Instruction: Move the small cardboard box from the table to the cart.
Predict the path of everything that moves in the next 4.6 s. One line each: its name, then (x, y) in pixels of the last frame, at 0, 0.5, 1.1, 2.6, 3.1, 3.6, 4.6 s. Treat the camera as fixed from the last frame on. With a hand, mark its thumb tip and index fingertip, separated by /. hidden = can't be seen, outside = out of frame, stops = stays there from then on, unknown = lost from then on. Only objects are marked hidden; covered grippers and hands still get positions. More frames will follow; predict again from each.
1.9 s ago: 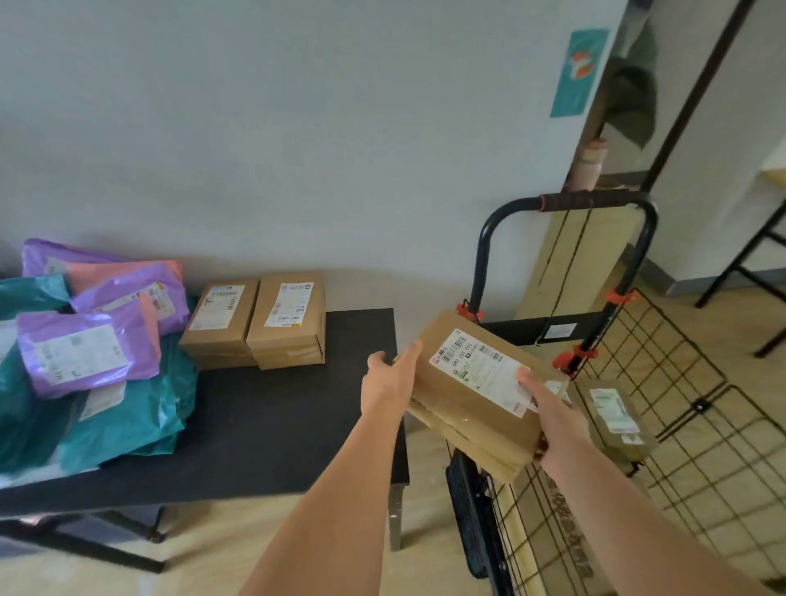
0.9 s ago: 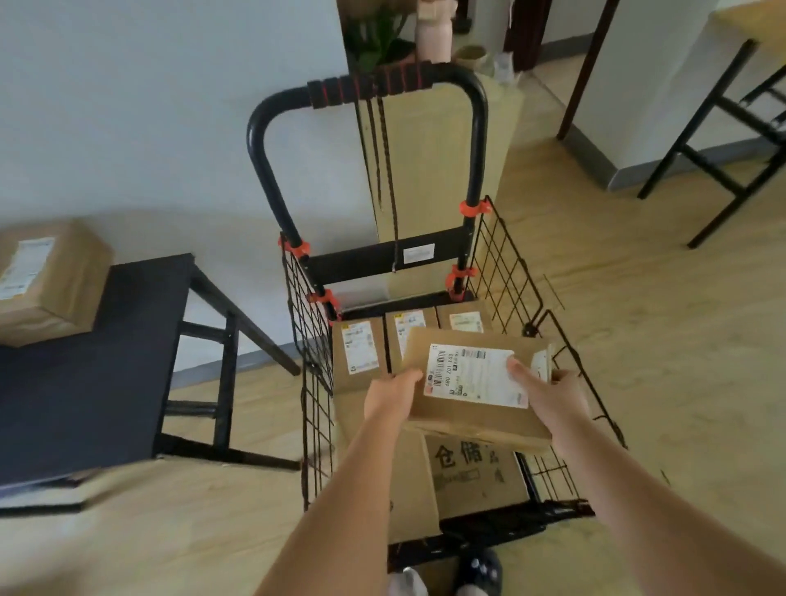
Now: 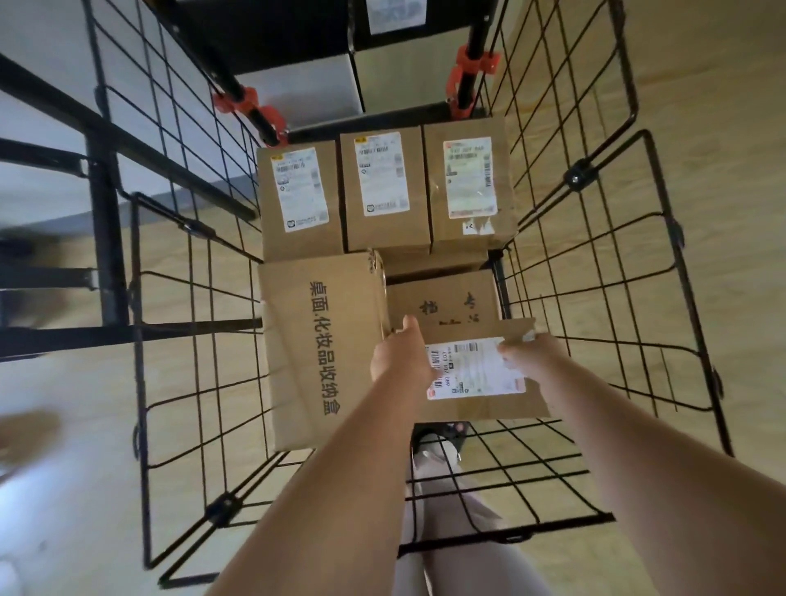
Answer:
small cardboard box with torn label: (476, 370) (472, 373) (461, 372) stops
left hand: (439, 374)/(408, 323) (437, 363)/(420, 334) (427, 364)/(430, 348) outside outside outside outside
right hand: (503, 349)/(514, 353) (492, 356)/(500, 360) (484, 354)/(489, 348) outside outside outside outside

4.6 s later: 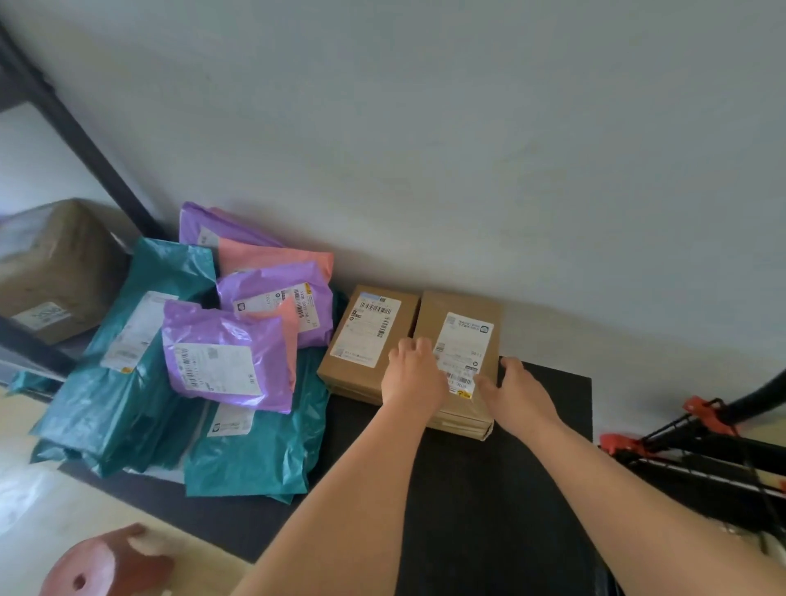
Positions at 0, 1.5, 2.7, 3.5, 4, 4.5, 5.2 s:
small cardboard box with yellow-marked label: (458, 360) (513, 425) outside outside outside outside outside
left hand: (436, 370)/(426, 337) (442, 391)/(453, 380) outside/(503, 555) outside outside outside outside
right hand: (478, 372)/(499, 362) (539, 382)/(537, 393) outside unknown

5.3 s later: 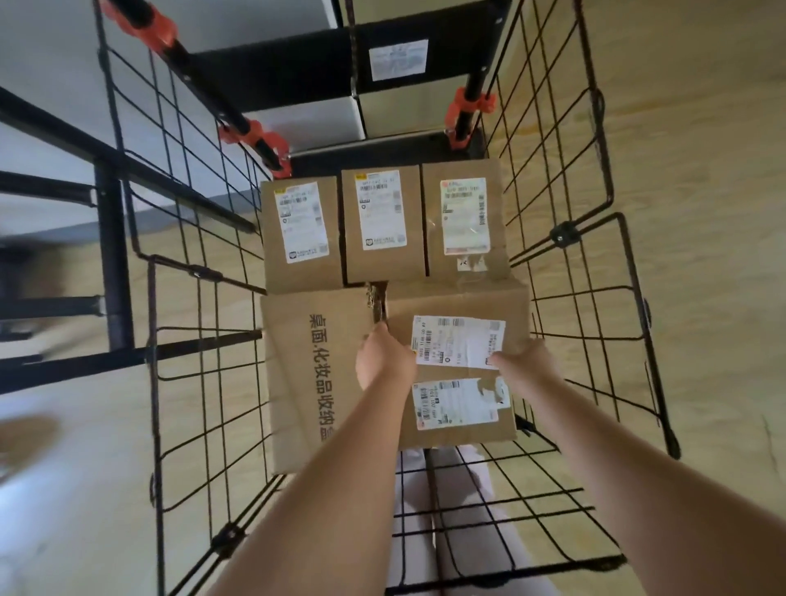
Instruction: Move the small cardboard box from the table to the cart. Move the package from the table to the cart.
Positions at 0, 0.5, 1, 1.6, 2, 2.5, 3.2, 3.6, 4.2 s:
small cardboard box with yellow-marked label: (457, 334) (462, 334) (448, 327) (445, 323) (453, 323) stops
left hand: (400, 345)/(384, 326) (405, 348)/(392, 333) (394, 338)/(375, 326) (415, 361)/(406, 341) (416, 366)/(419, 357) (323, 429)/(312, 384) outside outside outside
right hand: (494, 362)/(506, 346) (505, 358)/(512, 349) (496, 344)/(504, 340) (478, 354)/(478, 343) (465, 364)/(466, 345) (387, 380)/(385, 382) outside outside outside

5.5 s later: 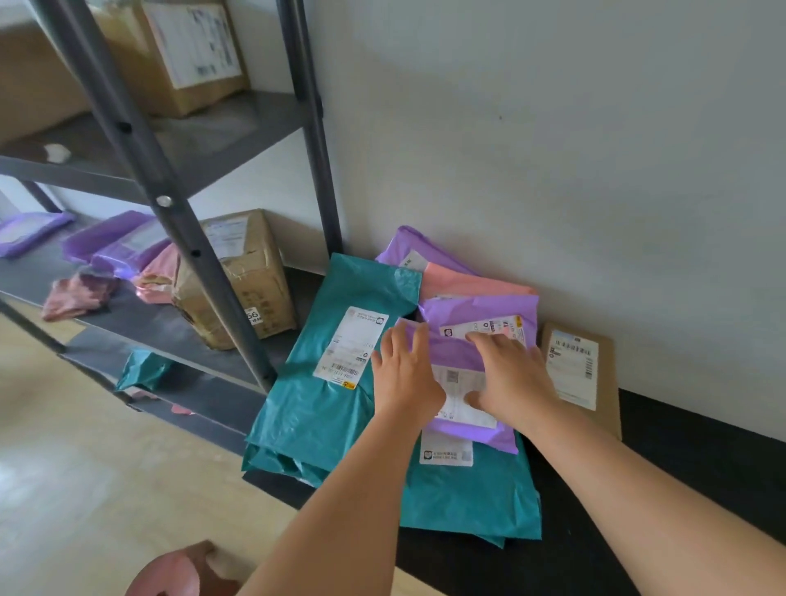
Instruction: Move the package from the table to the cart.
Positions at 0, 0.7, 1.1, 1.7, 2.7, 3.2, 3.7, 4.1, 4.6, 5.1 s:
purple mailer package: (457, 391) (470, 412) (515, 442) outside outside outside outside outside outside outside
left hand: (421, 384)/(422, 321) (427, 386)/(433, 319) (482, 384)/(499, 330) outside/(756, 454) outside outside outside outside outside outside
right hand: (463, 394)/(467, 332) (470, 425)/(484, 377) (511, 436)/(524, 411) outside outside outside outside outside outside outside

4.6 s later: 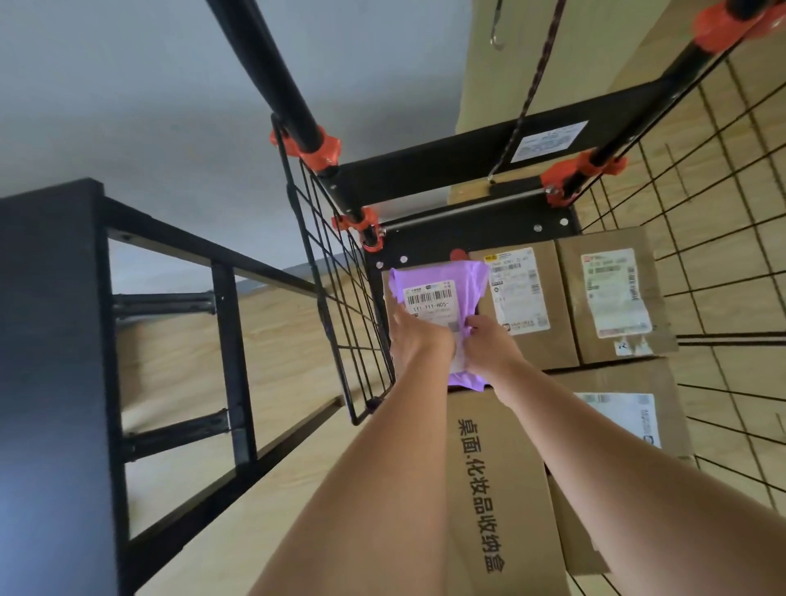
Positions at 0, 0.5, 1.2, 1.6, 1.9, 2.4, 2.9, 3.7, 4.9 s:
left hand: (430, 341)/(400, 293) (440, 340)/(409, 310) (384, 404)/(379, 329) outside/(25, 534) outside outside outside outside outside
right hand: (471, 342)/(455, 331) (484, 341)/(473, 321) (461, 382)/(445, 355) outside/(140, 557) outside outside outside outside outside

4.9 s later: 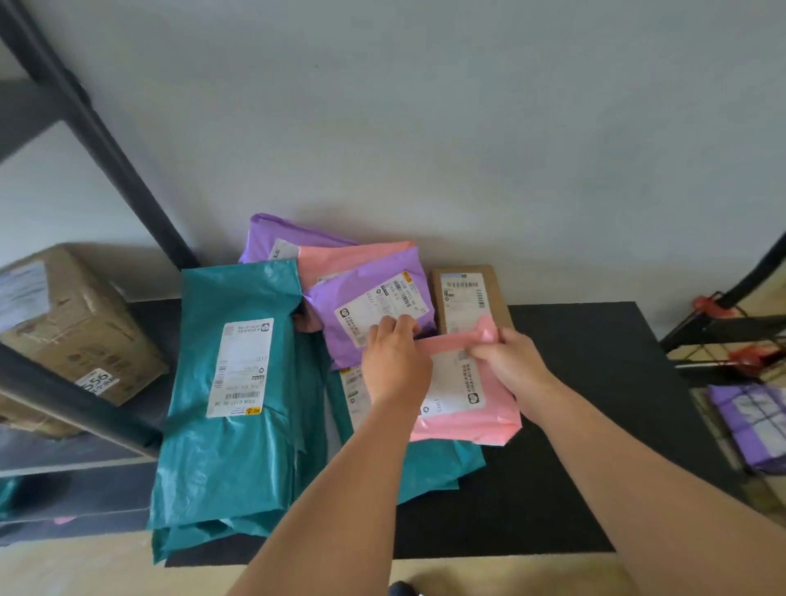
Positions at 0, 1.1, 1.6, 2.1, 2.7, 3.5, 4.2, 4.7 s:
pink mailer package: (454, 385) outside outside outside outside outside outside outside
left hand: (405, 343)/(413, 332) outside outside outside outside outside/(772, 405) outside outside
right hand: (464, 352)/(468, 340) outside outside outside outside outside outside outside

